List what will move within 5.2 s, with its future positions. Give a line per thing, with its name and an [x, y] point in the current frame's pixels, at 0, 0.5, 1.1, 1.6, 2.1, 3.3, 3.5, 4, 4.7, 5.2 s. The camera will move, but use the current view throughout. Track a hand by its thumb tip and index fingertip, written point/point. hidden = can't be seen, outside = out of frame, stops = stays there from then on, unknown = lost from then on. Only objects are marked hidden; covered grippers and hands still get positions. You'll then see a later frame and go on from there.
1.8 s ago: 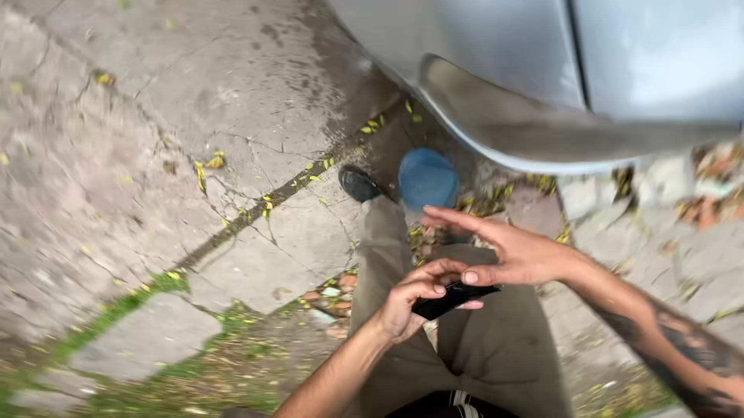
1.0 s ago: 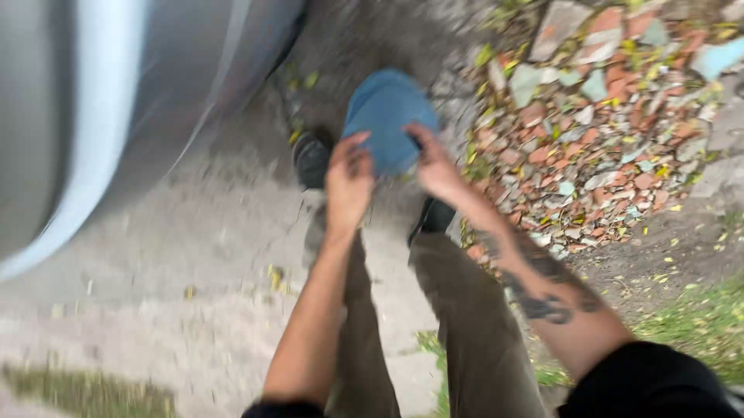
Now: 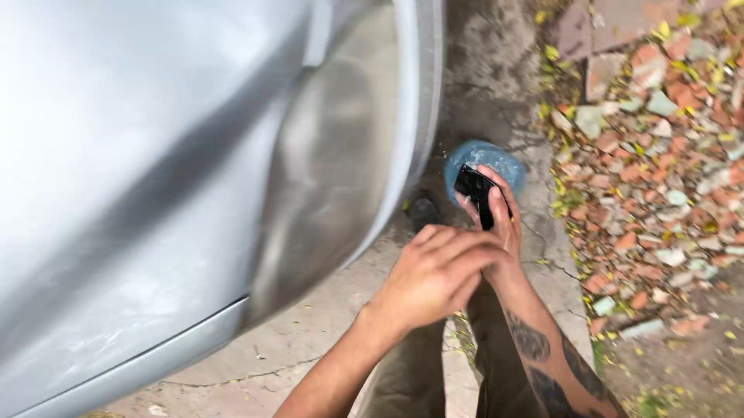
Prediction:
black sandpaper-wrapped sanding sponge: [478, 194] [269, 277] [282, 189] [275, 263] [286, 164] [299, 208] [295, 207] [309, 209] [299, 221] [271, 227]
left hand: [475, 263]/[498, 260] [127, 148]/[191, 127] [352, 54]/[404, 64] [347, 10]/[391, 45] [370, 51]/[402, 79] [376, 45]/[414, 71] [382, 52]/[417, 72] [385, 49]/[421, 69] [383, 68]/[415, 87] [380, 58]/[412, 81]
right hand: [493, 188]/[482, 166] [207, 349]/[252, 252] [196, 227]/[270, 156] [179, 299]/[251, 240] [205, 185]/[258, 121] [317, 227]/[324, 177] [273, 215]/[316, 168] [304, 260]/[278, 199] [271, 235]/[305, 182] [213, 250]/[269, 182]

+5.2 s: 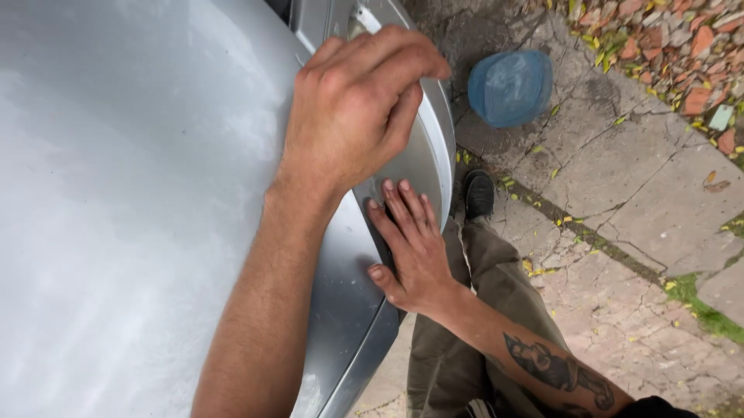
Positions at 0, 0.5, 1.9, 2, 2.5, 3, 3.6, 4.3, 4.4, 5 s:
black sandpaper-wrapped sanding sponge: [393, 230] [371, 196] [378, 196] [375, 176] [401, 192] [375, 165] [398, 222] [399, 213] [392, 199] [414, 233]
left hand: [405, 73]/[436, 73] [410, 77]/[438, 68] [346, 71]/[389, 59] [368, 81]/[400, 65] [324, 61]/[343, 61] [339, 88]/[351, 76] [343, 79]/[358, 67] [348, 78]/[361, 69] [347, 78]/[360, 68] [352, 81]/[366, 73]
right hand: [370, 265]/[370, 203] [328, 221]/[337, 157] [341, 251]/[351, 179] [328, 220]/[341, 147] [365, 248]/[384, 172] [338, 217]/[348, 140] [362, 280]/[377, 210] [359, 272]/[368, 193] [352, 256]/[362, 179] [370, 278]/[383, 204]

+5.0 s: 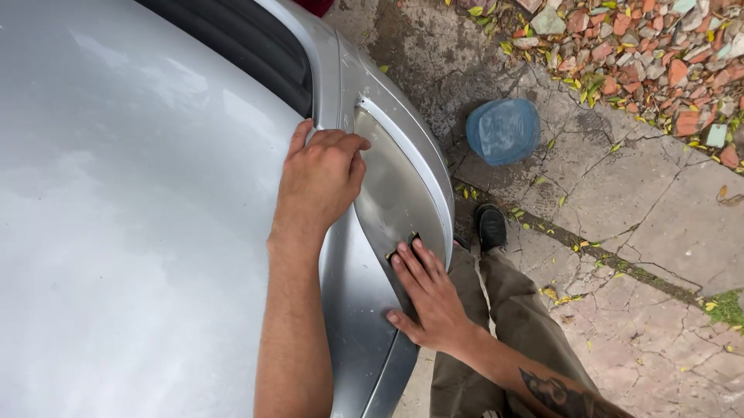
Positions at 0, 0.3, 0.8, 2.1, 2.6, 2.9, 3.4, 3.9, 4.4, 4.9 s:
black sandpaper-wrapped sanding sponge: [412, 265] [389, 221] [410, 276] [382, 218] [422, 316] [392, 246] [380, 215] [412, 259] [396, 226] [395, 192]
left hand: [351, 156]/[361, 149] [351, 158]/[363, 151] [347, 153]/[361, 146] [354, 153]/[364, 147] [355, 155]/[366, 149] [352, 149]/[360, 146] [338, 133]/[358, 114] [337, 129]/[355, 113] [345, 130]/[365, 111] [358, 128]/[383, 111]
right hand: [379, 305]/[384, 244] [361, 274]/[366, 207] [385, 319]/[390, 267] [354, 264]/[362, 203] [407, 355]/[410, 311] [376, 289]/[372, 232] [355, 250]/[361, 195] [388, 299]/[395, 248] [380, 269]/[373, 219] [374, 239]/[375, 182]

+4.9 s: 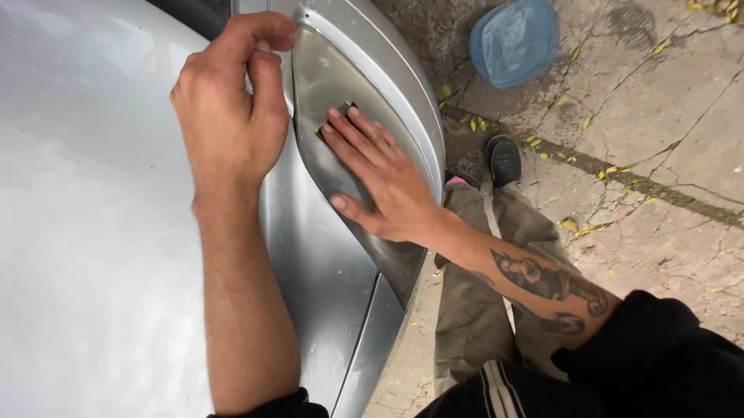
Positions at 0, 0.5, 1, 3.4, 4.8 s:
black sandpaper-wrapped sanding sponge: [351, 139] [400, 188] [399, 186] [505, 57] [348, 135]
left hand: [256, 56]/[285, 26] [257, 74]/[287, 43] [267, 75]/[289, 40] [233, 127]/[242, 121] [287, 58]/[308, 44]
right hand: [331, 199]/[325, 129] [382, 228]/[376, 172] [387, 227]/[376, 173] [525, 40]/[505, 36] [334, 213]/[329, 135]

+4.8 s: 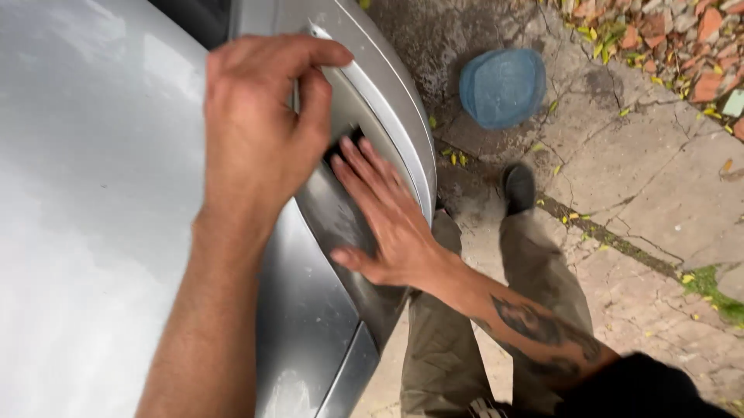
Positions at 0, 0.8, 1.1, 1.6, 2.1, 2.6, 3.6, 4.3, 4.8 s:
black sandpaper-wrapped sanding sponge: [358, 165] [396, 178] [372, 144] [425, 227] [390, 159] [411, 185] [397, 179] [389, 150] [422, 219]
left hand: [312, 70]/[341, 60] [283, 31]/[318, 15] [295, 44]/[337, 30] [324, 56]/[360, 44] [318, 52]/[354, 43] [323, 44]/[363, 33] [328, 55]/[364, 46] [331, 54]/[368, 45] [334, 49]/[375, 35]
right hand: [329, 251]/[335, 160] [381, 264]/[380, 174] [368, 222]/[350, 140] [419, 283]/[414, 218] [385, 213]/[373, 148] [417, 248]/[404, 178] [404, 214]/[382, 168] [390, 184]/[375, 134] [420, 247]/[412, 197]

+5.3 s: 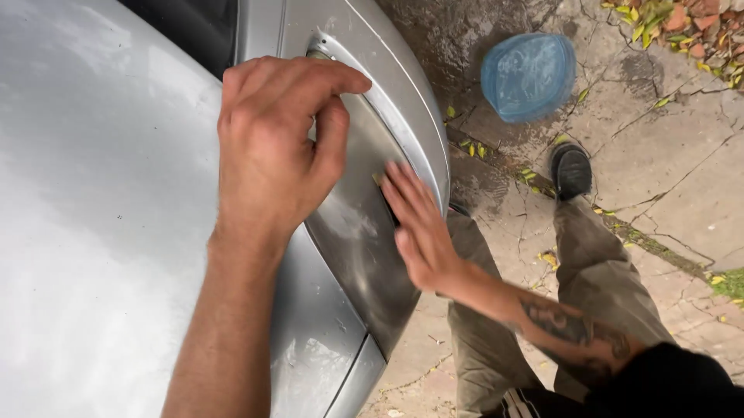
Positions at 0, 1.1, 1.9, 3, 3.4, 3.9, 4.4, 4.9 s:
black sandpaper-wrapped sanding sponge: [399, 202] [386, 198] [369, 172] [369, 254] [358, 203] [358, 177] [381, 207] [348, 120]
left hand: [325, 103]/[362, 90] [324, 88]/[363, 75] [338, 95]/[367, 90] [336, 86]/[369, 76] [311, 59]/[315, 88] [309, 77]/[330, 80] [314, 70]/[342, 66] [317, 63]/[320, 90]
right hand: [398, 230]/[382, 182] [373, 245]/[371, 175] [360, 215]/[348, 152] [344, 330]/[345, 254] [315, 264]/[326, 177] [324, 251]/[322, 157] [383, 241]/[364, 198] [345, 149]/[328, 97]

